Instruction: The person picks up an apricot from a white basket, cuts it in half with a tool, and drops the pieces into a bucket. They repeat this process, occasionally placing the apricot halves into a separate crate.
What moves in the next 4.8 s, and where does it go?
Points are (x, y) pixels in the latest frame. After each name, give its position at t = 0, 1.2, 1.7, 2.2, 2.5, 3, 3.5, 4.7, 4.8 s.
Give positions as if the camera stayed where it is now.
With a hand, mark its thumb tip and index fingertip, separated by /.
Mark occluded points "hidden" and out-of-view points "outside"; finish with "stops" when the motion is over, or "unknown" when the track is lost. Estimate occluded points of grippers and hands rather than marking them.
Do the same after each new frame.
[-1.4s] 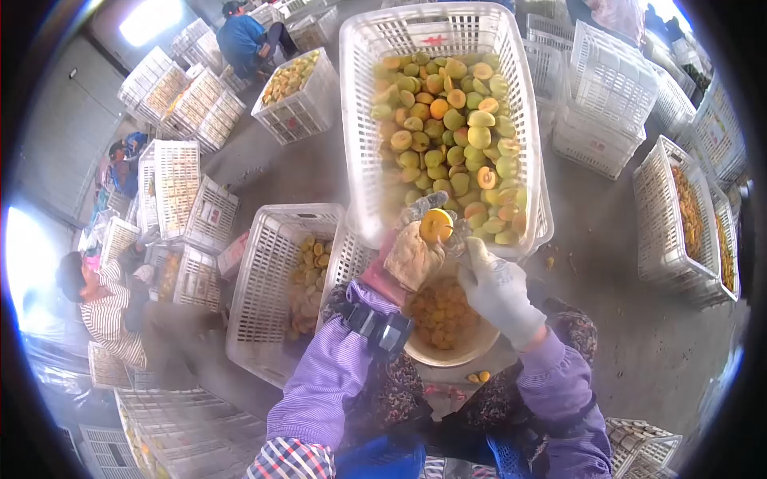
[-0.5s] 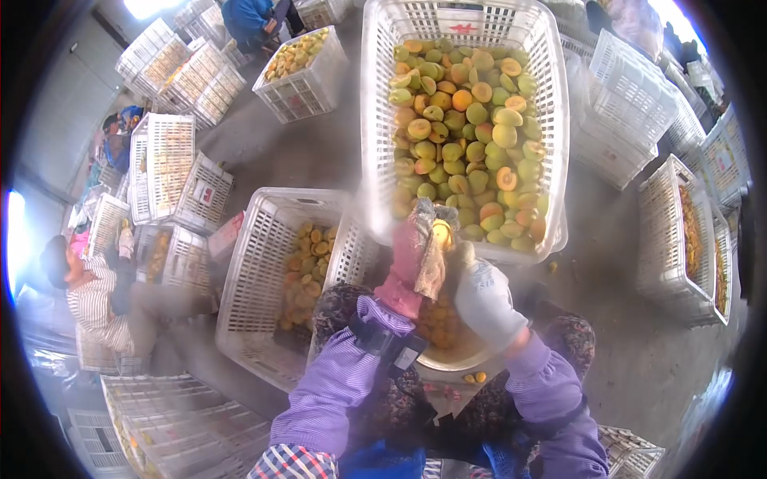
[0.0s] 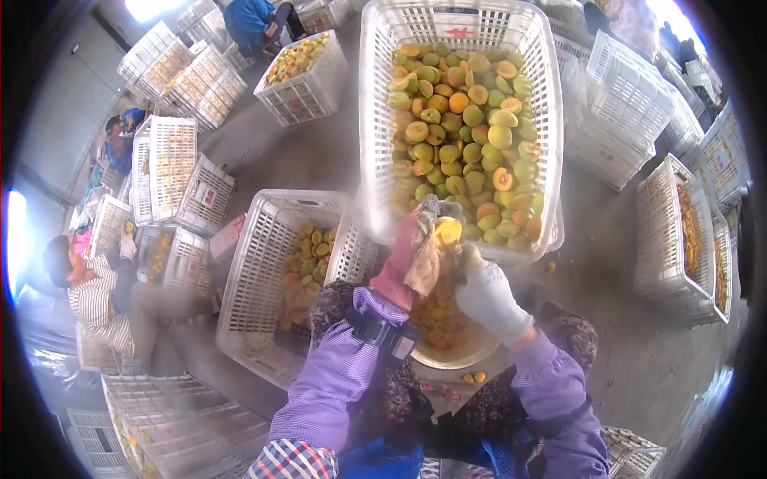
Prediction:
metal loop pitting tool: (459, 244) (451, 256) (450, 251) (448, 260) (448, 261) (448, 260) hidden (432, 264) (433, 263)
yellow apricot half: (447, 231) hidden hidden hidden hidden hidden hidden (418, 246) (420, 246)
left hand: (434, 201)/(456, 213) (425, 223)/(435, 226) (427, 217)/(437, 223) (435, 219)/(446, 226) (443, 226)/(451, 225) (437, 226)/(449, 224) (430, 219)/(440, 215) (415, 219)/(432, 215) (416, 220)/(433, 215)
right hand: (463, 285)/(463, 255) (446, 297)/(439, 280) (447, 288)/(440, 274) (444, 294)/(439, 278) (446, 294)/(438, 279) (443, 291)/(434, 283) (441, 299)/(436, 279) (433, 296)/(435, 266) (435, 297)/(437, 266)

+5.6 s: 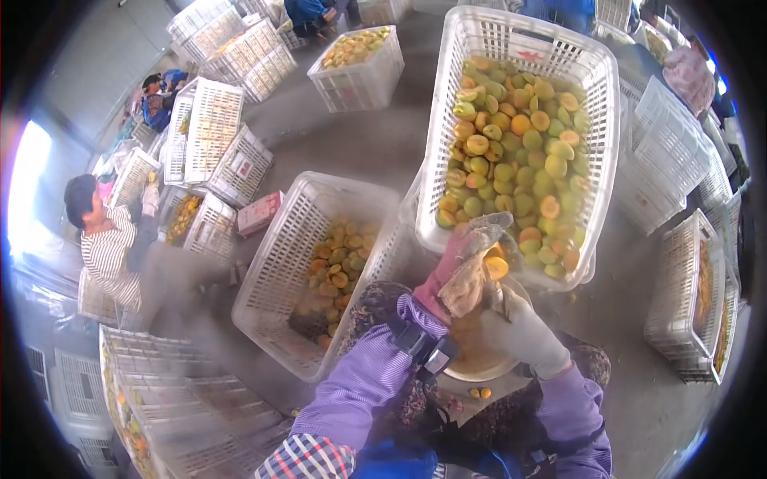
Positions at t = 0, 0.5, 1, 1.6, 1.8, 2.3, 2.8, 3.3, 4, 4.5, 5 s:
metal loop pitting tool: (499, 287) (502, 295) (510, 312) (536, 318) (548, 308) (524, 280) (506, 259) (494, 278) (494, 297) (494, 344) (520, 316)
yellow apricot half: (493, 254) (478, 249) (342, 244) hidden hidden hidden hidden hidden hidden hidden hidden
yellow apricot half: hidden hidden hidden hidden hidden (489, 240) (494, 256) (484, 265) (495, 276) hidden hidden
left hand: (484, 225)/(496, 219) (499, 259)/(493, 230) (353, 249)/(348, 233) (477, 235)/(469, 223) (480, 232)/(474, 219) (482, 260)/(486, 241) (490, 275)/(493, 251) (472, 248)/(484, 257) (487, 247)/(497, 267) (398, 232)/(387, 210) (495, 219)/(490, 208)
right hand: (484, 314)/(486, 295) (498, 321)/(508, 301) (515, 335)/(525, 316) (542, 339)/(549, 330) (546, 330)/(555, 321) (525, 306)/(536, 291) (514, 297)/(520, 270) (489, 311)/(496, 273) (489, 325)/(490, 327) (508, 361)/(514, 348) (533, 337)/(540, 327)

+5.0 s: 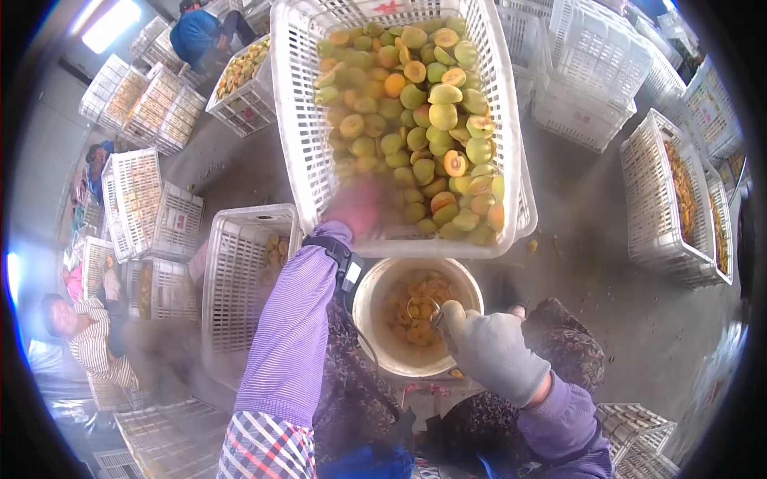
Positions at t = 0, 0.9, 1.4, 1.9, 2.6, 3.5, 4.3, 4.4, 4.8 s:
metal loop pitting tool: (429, 313) (404, 258) (405, 260) (406, 280) (416, 272) (422, 274) (425, 273) (429, 263) (435, 258)
yellow apricot half: hidden (388, 251) (391, 253) (394, 270) (397, 266) (407, 262) (414, 258) (413, 257) (414, 265)
left hand: (387, 201)/(382, 191) (384, 260)/(387, 231) (400, 272)/(391, 240) (399, 251)/(408, 256) (377, 238)/(401, 244) (411, 253)/(410, 240) (412, 244)/(419, 237) (410, 245)/(413, 230) (414, 262)/(417, 244)
right hand: (454, 332)/(460, 318) (419, 298)/(424, 266) (420, 297)/(423, 257) (413, 309)/(417, 279) (423, 309)/(416, 283) (427, 302)/(426, 276) (430, 305)/(431, 269) (436, 302)/(438, 265) (448, 296)/(449, 260)

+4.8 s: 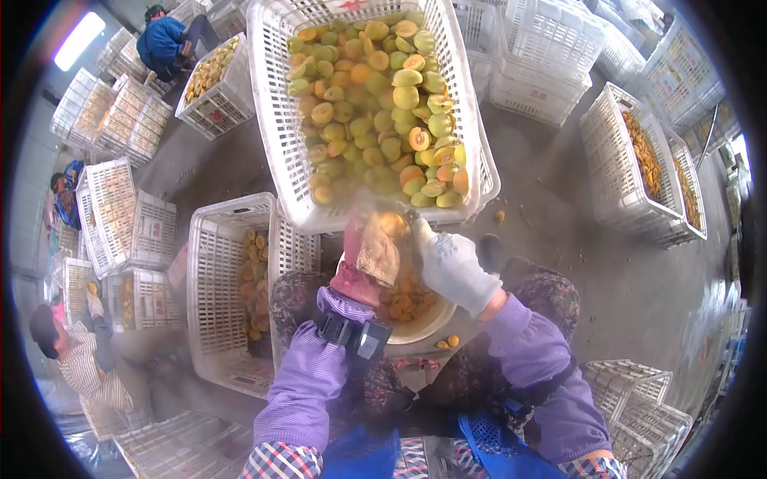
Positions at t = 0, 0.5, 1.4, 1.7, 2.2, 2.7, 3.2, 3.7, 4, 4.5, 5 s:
metal loop pitting tool: (409, 218) (411, 225) (404, 263) (394, 275) (409, 276) (416, 270) (408, 231) (398, 217) (393, 222) (398, 245) (399, 242)
yellow apricot half: (391, 224) (390, 228) (399, 239) (288, 242) hidden hidden hidden hidden hidden hidden hidden
yellow-green apricot half: hidden hidden hidden hidden hidden hidden (356, 196) (378, 219) (374, 221) (385, 231) (388, 228)
left hand: (390, 221)/(392, 205) (396, 211)/(394, 215) (373, 198)/(388, 210) (263, 219)/(281, 216) (312, 217)/(311, 199) (333, 195)/(342, 180) (355, 188)/(363, 174) (379, 247)/(387, 222) (371, 222)/(373, 207) (392, 217)/(394, 211) (362, 191)/(386, 207)
right hand: (425, 252)/(422, 219) (417, 264)/(408, 236) (399, 285)/(401, 285) (415, 302)/(415, 283) (426, 297)/(433, 283) (443, 285)/(446, 272) (421, 258)/(426, 239) (414, 255)/(411, 225) (406, 259)/(403, 227) (403, 271)/(403, 247) (400, 271)/(405, 252)

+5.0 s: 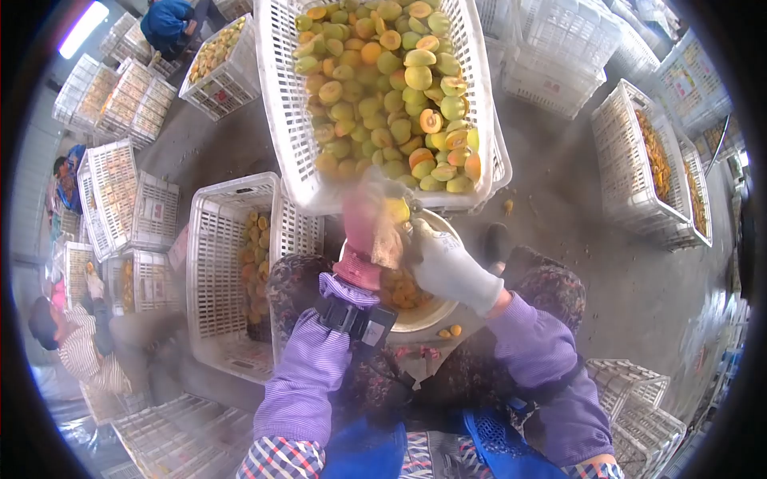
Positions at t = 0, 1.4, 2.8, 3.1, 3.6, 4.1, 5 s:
metal loop pitting tool: (407, 226) (416, 274) (424, 269) (427, 243) (424, 191) (409, 217) (402, 249)
yellow-green apricot half: (397, 211) (288, 220) hidden hidden hidden hidden hidden
orange apricot half: hidden hidden hidden (408, 163) (406, 193) (395, 203) (392, 214)
left hand: (371, 171)/(395, 189) (275, 194)/(283, 188) (416, 167)/(408, 140) (408, 148)/(410, 142) (412, 213)/(414, 188) (387, 184)/(395, 186) (384, 184)/(396, 198)
right hand: (407, 257)/(414, 237) (431, 287)/(431, 280) (446, 283)/(444, 269) (449, 263)/(448, 251) (435, 228)/(443, 199) (409, 248)/(411, 228) (400, 282)/(401, 285)

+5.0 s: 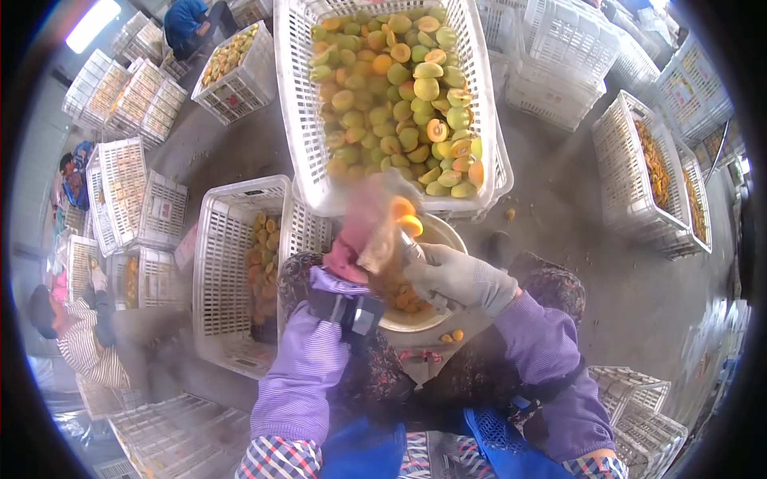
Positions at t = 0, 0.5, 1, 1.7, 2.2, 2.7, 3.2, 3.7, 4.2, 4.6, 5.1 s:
metal loop pitting tool: (410, 245) (415, 281) (427, 259) (451, 255) (460, 233) (434, 213) (447, 188) (411, 206) (411, 226) (412, 235) (399, 251)
orange apricot half with pit: (436, 129) (436, 129) (436, 129) (436, 129) (436, 137) (329, 369) (422, 213) (395, 204) (399, 215) (403, 220) (392, 225)
left hand: (395, 183)/(405, 197) (311, 197)/(300, 183) (347, 158)/(344, 157) (432, 145)/(436, 121) (436, 145)/(431, 124) (330, 378)/(347, 352) (415, 238)/(411, 210) (397, 224)/(392, 200) (384, 208)/(397, 204) (391, 208)/(404, 200) (367, 205)/(381, 224)
right hand: (408, 276)/(408, 280) (439, 290)/(439, 278) (457, 274)/(459, 266) (476, 275)/(483, 266) (476, 252)/(480, 238) (448, 239)/(455, 234) (448, 216)/(460, 206) (426, 244)/(426, 210) (415, 256)/(417, 234) (416, 263)/(420, 255) (402, 282)/(402, 288)

